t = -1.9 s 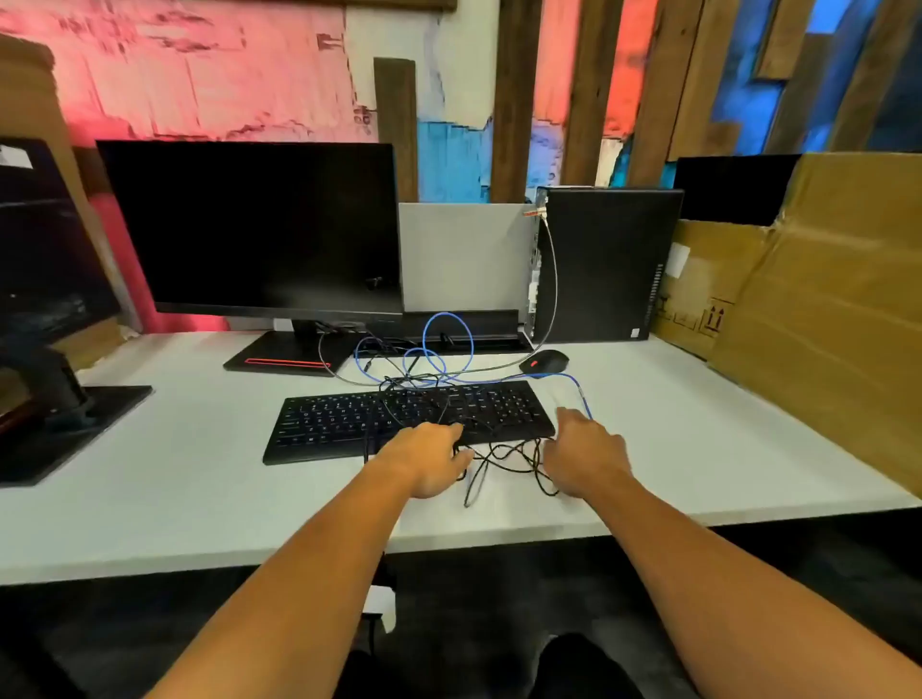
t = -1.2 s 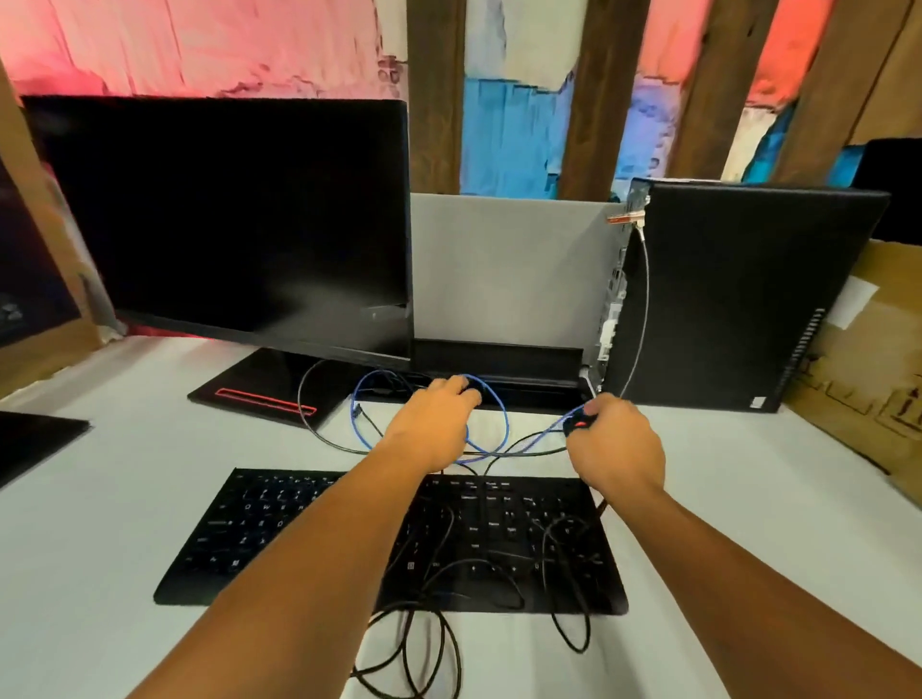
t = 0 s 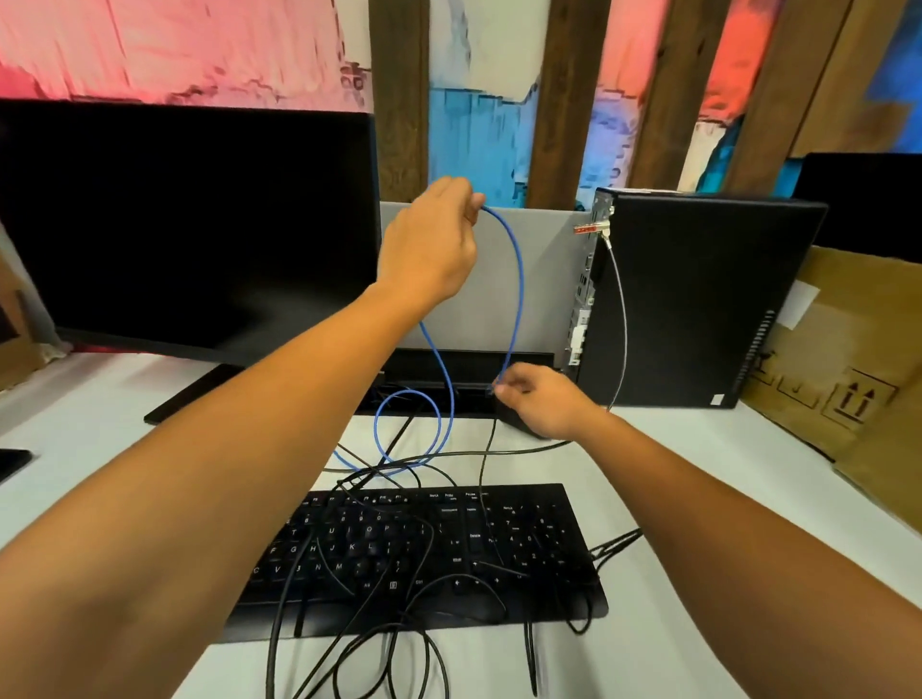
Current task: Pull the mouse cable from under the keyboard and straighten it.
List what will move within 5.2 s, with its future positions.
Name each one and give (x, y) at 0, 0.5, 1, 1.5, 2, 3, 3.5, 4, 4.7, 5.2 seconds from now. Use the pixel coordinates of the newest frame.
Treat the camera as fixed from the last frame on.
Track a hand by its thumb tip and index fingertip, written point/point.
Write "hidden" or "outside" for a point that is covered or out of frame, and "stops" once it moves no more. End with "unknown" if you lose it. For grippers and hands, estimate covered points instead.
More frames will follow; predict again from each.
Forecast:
black wired mouse: (513, 418) (513, 418) (513, 418) (513, 418) (513, 418) (572, 428) (578, 417) (605, 429) (653, 452) (653, 452)
black mouse cable: (545, 576) (545, 576) (545, 576) (586, 536) (618, 514) (617, 491) (615, 515) (626, 512) stops
blue ethernet cable: (444, 360) (447, 426) (421, 428) (423, 423) (429, 418) (414, 429) (410, 430) (422, 434) stops
black computer tower: (687, 300) (687, 300) (687, 300) (687, 300) (687, 300) (687, 300) (687, 300) (687, 297) (728, 295) (699, 298)
steel security lock cable: (614, 401) (614, 401) (614, 401) (614, 401) (608, 410) (631, 486) stops
left hand: (473, 191)/(463, 215) (466, 362)/(451, 372) (478, 427)/(455, 462) (533, 446)/(500, 462) (483, 441)/(467, 472) (483, 434)/(494, 422) (498, 445)/(501, 436) (610, 356)/(583, 344) (622, 378)/(611, 384) (640, 375)/(641, 369)
right hand: (493, 389)/(497, 387) (498, 464)/(503, 470) (475, 456)/(492, 468) (532, 420)/(521, 432) (622, 374)/(619, 381) (618, 418)/(620, 430) (544, 468)/(556, 456) (600, 446)/(597, 438) (675, 352)/(727, 320) (669, 301)/(734, 249)

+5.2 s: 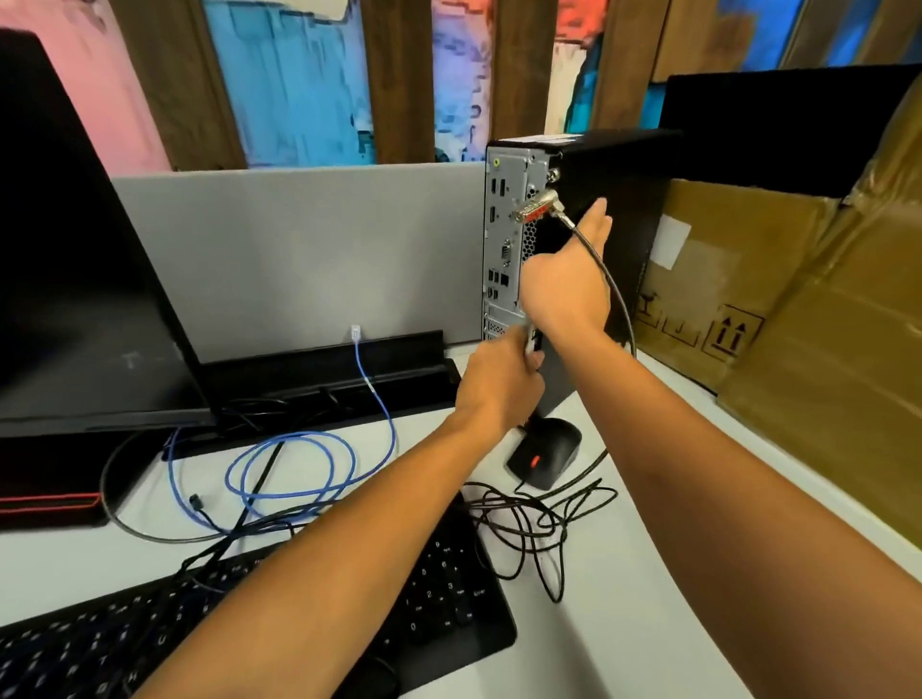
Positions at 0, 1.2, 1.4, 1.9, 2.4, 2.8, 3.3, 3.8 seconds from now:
black wired mouse: (545, 451) (545, 451) (545, 451) (545, 451) (545, 451) (545, 451) (613, 521) (604, 418)
black mouse cable: (533, 523) (510, 471) (520, 499) (507, 506) (486, 482) (464, 465) (530, 468) (448, 245)
black computer tower: (573, 259) (569, 284) stops
steel security lock cable: (594, 466) (594, 466) (594, 466) (594, 466) (594, 466) (498, 490) (344, 325) (418, 432)
left hand: (526, 352)/(527, 344) (468, 502)/(415, 528) (457, 491)/(391, 506) (425, 457)/(398, 469) (480, 539)/(451, 525) (437, 440)/(423, 445) (374, 391)/(370, 396) (418, 469)/(412, 430)
right hand: (543, 267)/(603, 198) (534, 433)/(511, 393) (507, 393)/(502, 349) (487, 483)/(503, 413) (536, 550)/(532, 462) (455, 515)/(464, 411) (566, 448)/(619, 484) (511, 140)/(613, 234)

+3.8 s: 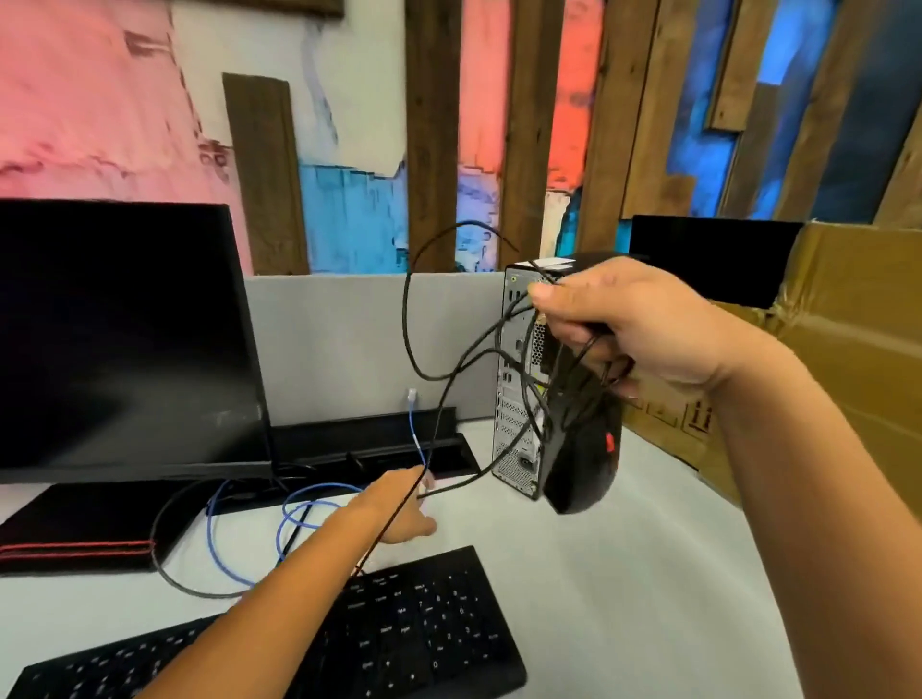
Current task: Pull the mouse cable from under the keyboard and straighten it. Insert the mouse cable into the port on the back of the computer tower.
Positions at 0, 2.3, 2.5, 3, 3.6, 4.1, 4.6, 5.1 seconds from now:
black wired mouse: (582, 440) hidden hidden hidden (578, 477) (551, 478) (520, 570) outside
black mouse cable: (483, 339) hidden hidden hidden (705, 503) (638, 542) (707, 535) (602, 444)
steel security lock cable: (439, 489) (417, 446) stops

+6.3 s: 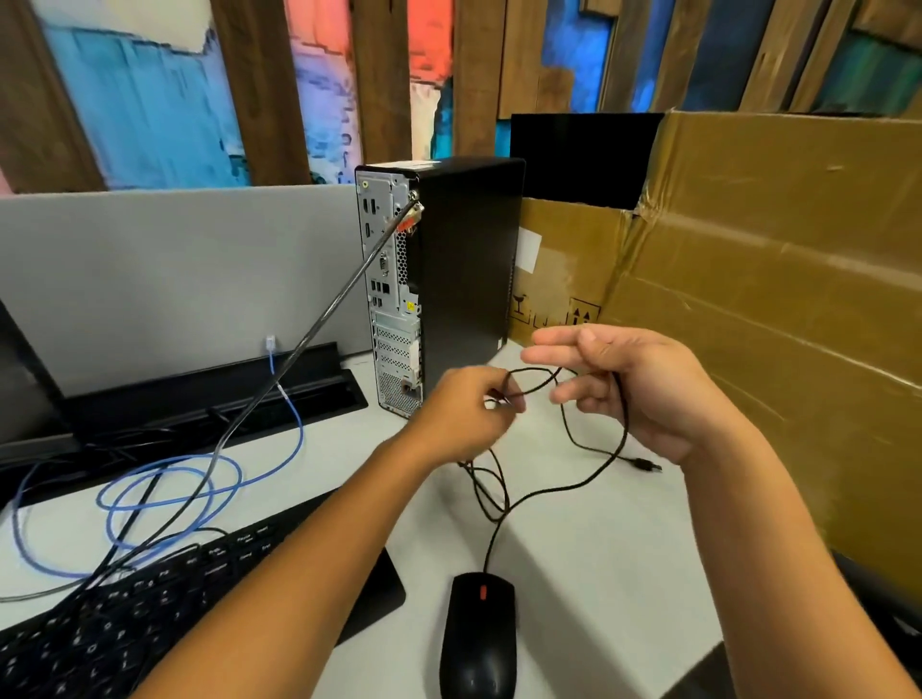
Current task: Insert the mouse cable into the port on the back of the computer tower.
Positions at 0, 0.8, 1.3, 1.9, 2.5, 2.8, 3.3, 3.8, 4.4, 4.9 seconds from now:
black wired mouse: (480, 637) (480, 637) (480, 637) (480, 637) (533, 570) (565, 566) (521, 563) (533, 577) (511, 556) (510, 562)
black mouse cable: (519, 432) (431, 457) (403, 454) (594, 470) (586, 427) (557, 323) (594, 309) (528, 340) (512, 352) (593, 300)
left hand: (504, 406)/(529, 403) (379, 372)/(380, 401) (339, 406)/(331, 397) (573, 260)/(580, 327) (602, 357)/(570, 377) (540, 287)/(501, 283) (559, 373)/(526, 381) (478, 280)/(465, 295) (473, 318)/(454, 322) (325, 395)/(325, 402)
right hand: (581, 336)/(539, 337) (565, 343)/(551, 340) (492, 487)/(499, 509) (584, 274)/(579, 308) (664, 204)/(629, 200) (560, 304)/(540, 344) (678, 161)/(638, 160) (543, 306)/(542, 342) (514, 331)/(525, 364) (608, 262)/(607, 287)

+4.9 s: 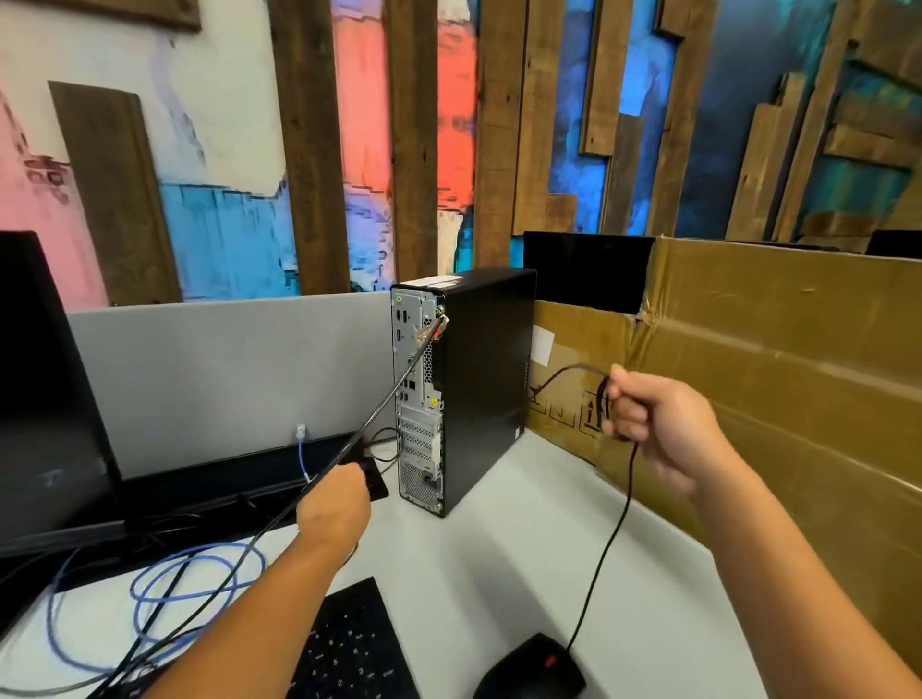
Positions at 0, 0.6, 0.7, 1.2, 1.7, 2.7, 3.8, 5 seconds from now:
black wired mouse: (530, 673) (525, 667) (528, 665) (537, 648) (522, 669) (484, 686) stops
black mouse cable: (602, 401) (570, 421) (587, 421) (605, 401) (531, 409) (486, 487) (457, 523) (419, 526)
left hand: (351, 485)/(350, 491) (555, 394)/(563, 430) (517, 376)/(534, 410) (570, 459)/(545, 480) (520, 455)/(493, 464) (435, 457)/(419, 483) (389, 611)/(397, 543) (370, 396)/(375, 400)
right hand: (613, 370)/(613, 393) (565, 363)/(550, 384) (574, 381)/(562, 406) (603, 351)/(580, 338) (544, 365)/(516, 374) (471, 499)/(489, 530) (434, 539)/(445, 544) (425, 535)/(429, 532)

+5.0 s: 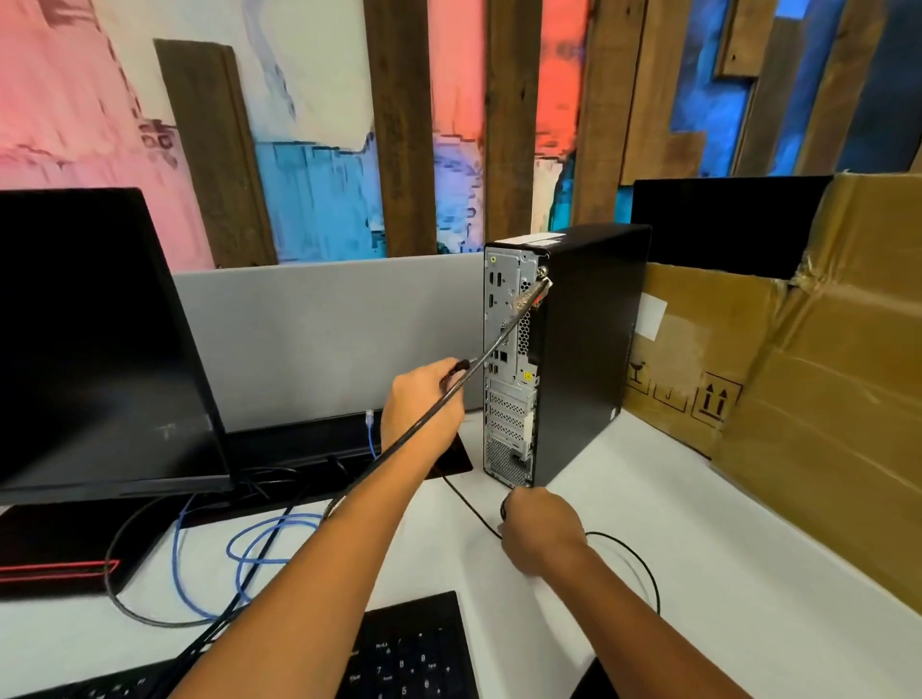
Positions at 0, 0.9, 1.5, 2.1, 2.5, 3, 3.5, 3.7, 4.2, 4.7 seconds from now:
black mouse cable: (507, 510) (512, 511) (509, 512) (506, 509) (508, 507) (464, 519) (433, 461) (435, 448) (434, 455) (437, 462)
left hand: (458, 369)/(463, 372) (477, 355)/(482, 362) (481, 356)/(481, 367) (478, 360)/(483, 369) (487, 351)/(486, 363) (469, 477)/(478, 505) (433, 460)/(438, 447) (436, 430)/(442, 427) (415, 451)/(425, 460) (443, 458)/(435, 474)
right hand: (512, 520)/(516, 516) (516, 525)/(525, 534) (514, 525)/(518, 534) (519, 539)/(509, 529) (517, 541)/(508, 534) (462, 504)/(438, 524) (429, 487)/(407, 475) (428, 441)/(422, 452) (431, 477)/(441, 443) (444, 463)/(441, 451)

